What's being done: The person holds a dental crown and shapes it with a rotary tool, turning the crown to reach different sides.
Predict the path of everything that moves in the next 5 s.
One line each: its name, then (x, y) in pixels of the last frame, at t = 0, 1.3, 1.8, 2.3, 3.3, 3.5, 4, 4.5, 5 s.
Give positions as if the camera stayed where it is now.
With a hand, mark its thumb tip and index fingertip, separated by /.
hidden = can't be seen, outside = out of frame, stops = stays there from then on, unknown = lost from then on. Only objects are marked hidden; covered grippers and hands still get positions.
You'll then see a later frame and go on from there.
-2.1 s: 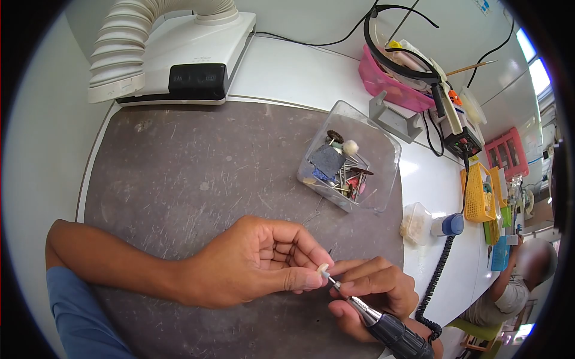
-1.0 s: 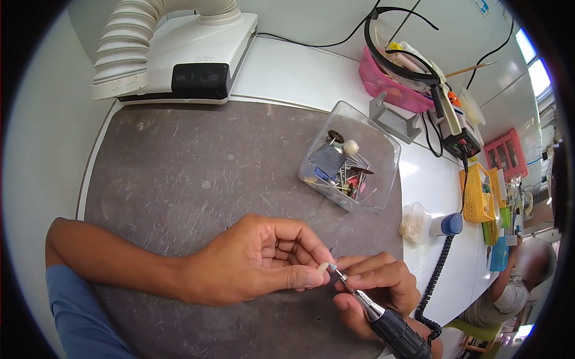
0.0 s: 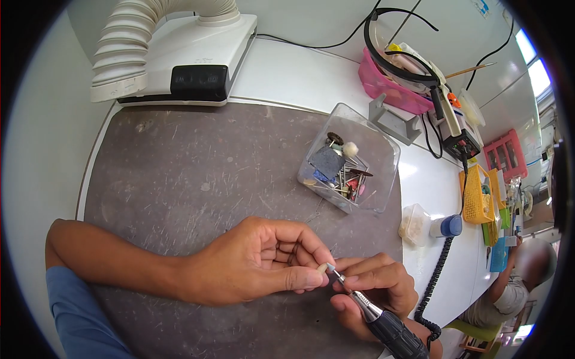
small ivory dental crown: (322, 268) (322, 269) (324, 269) (326, 277) (327, 276) (326, 277) (327, 279) (321, 269) (324, 270)
black and silver rotary handpiece: (385, 326) (385, 325) (399, 309) (384, 320) (382, 321) (382, 323) (382, 324) (399, 325) (395, 326)
right hand: (323, 300)/(347, 281) (323, 301)/(348, 280) (344, 281)/(365, 254) (326, 284)/(345, 263) (325, 283)/(343, 265) (326, 284)/(344, 267) (329, 283)/(344, 268) (349, 293)/(352, 277) (340, 301)/(357, 286)

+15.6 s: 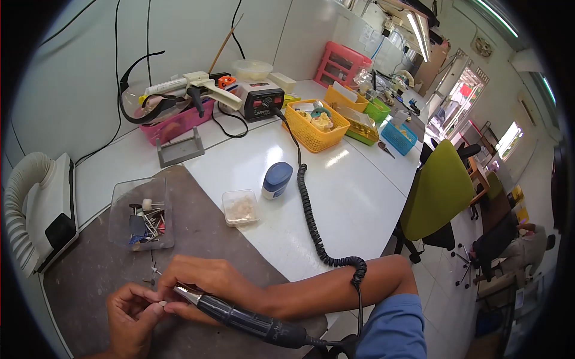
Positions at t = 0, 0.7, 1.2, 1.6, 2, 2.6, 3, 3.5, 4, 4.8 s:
small ivory dental crown: (163, 303) (165, 306) (166, 308) (156, 300) (148, 297) (155, 301) stops
black and silver rotary handpiece: (235, 317) (233, 310) (238, 317) (230, 308) (233, 322) (226, 325) (225, 326) (222, 324) stops
left hand: (160, 306)/(153, 299) (149, 300)/(148, 297) (169, 310)/(157, 299) (153, 302)/(150, 295) (142, 297)/(146, 287) (149, 301)/(152, 294) unknown
right hand: (172, 309)/(167, 292) (180, 299)/(176, 283) (178, 313)/(173, 295) (169, 306)/(167, 292) (183, 312)/(162, 303) (177, 316)/(171, 301) stops

